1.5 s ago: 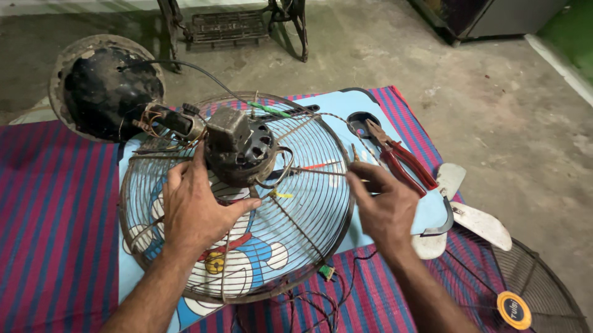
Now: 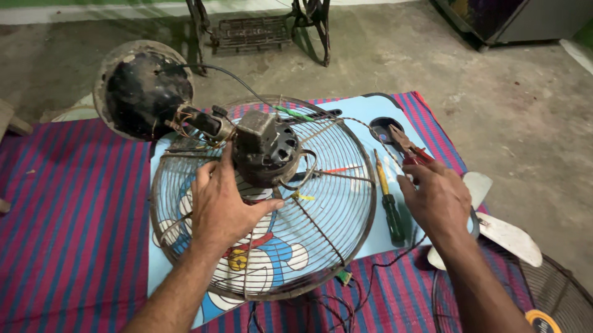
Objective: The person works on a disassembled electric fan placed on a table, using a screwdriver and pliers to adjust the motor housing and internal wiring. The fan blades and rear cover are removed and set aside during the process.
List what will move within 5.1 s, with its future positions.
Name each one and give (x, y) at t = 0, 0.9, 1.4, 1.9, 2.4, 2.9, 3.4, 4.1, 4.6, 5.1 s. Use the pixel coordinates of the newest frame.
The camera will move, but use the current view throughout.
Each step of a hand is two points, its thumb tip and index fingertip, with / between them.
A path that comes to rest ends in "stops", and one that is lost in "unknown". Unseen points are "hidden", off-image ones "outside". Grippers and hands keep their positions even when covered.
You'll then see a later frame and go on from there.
left hand: (281, 207)/(224, 144) (208, 165)/(199, 130) (191, 143)/(218, 94) (214, 160)/(229, 120) (220, 155)/(229, 127) (220, 149)/(227, 122) (224, 150)/(232, 121) (218, 155)/(222, 125) (220, 159)/(211, 132) (221, 174)/(204, 148)
right hand: (400, 179)/(408, 168) (305, 294)/(314, 195) (303, 287)/(311, 199) (331, 254)/(371, 219) (324, 261)/(366, 230) (325, 266)/(366, 232) (330, 266)/(368, 230) (357, 244)/(381, 205) (372, 207)/(383, 175) (376, 177)/(379, 159)

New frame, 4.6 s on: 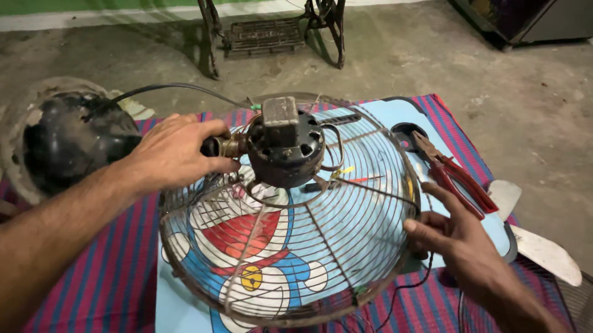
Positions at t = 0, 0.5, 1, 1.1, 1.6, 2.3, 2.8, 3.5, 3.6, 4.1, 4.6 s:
black table fan with wire guard: (278, 180) (275, 183) (271, 186) (273, 186) (272, 189) (271, 192) (271, 193) stops
twisted power cord: (430, 259) (430, 259) (430, 259) (430, 259) (430, 259) (420, 240) (438, 199) (449, 232) (449, 232) (454, 227) (454, 208)
left hand: (234, 170)/(224, 140) (235, 187)/(216, 158) (243, 194)/(214, 173) (246, 192)/(216, 171) (245, 199)/(212, 178) (245, 201)/(215, 186) (245, 203)/(216, 188) (244, 203)/(217, 194) (243, 202)/(218, 193) (246, 203)/(218, 186) (248, 206)/(218, 174)
right hand: (404, 223)/(413, 185) (408, 189)/(408, 168) (393, 164)/(393, 137) (391, 160)/(390, 139) (402, 148)/(387, 146) (398, 146)/(391, 145) (416, 164)/(404, 138) (413, 198)/(414, 170) (415, 194)/(411, 167) (424, 191)/(416, 165) (415, 171)/(412, 140)

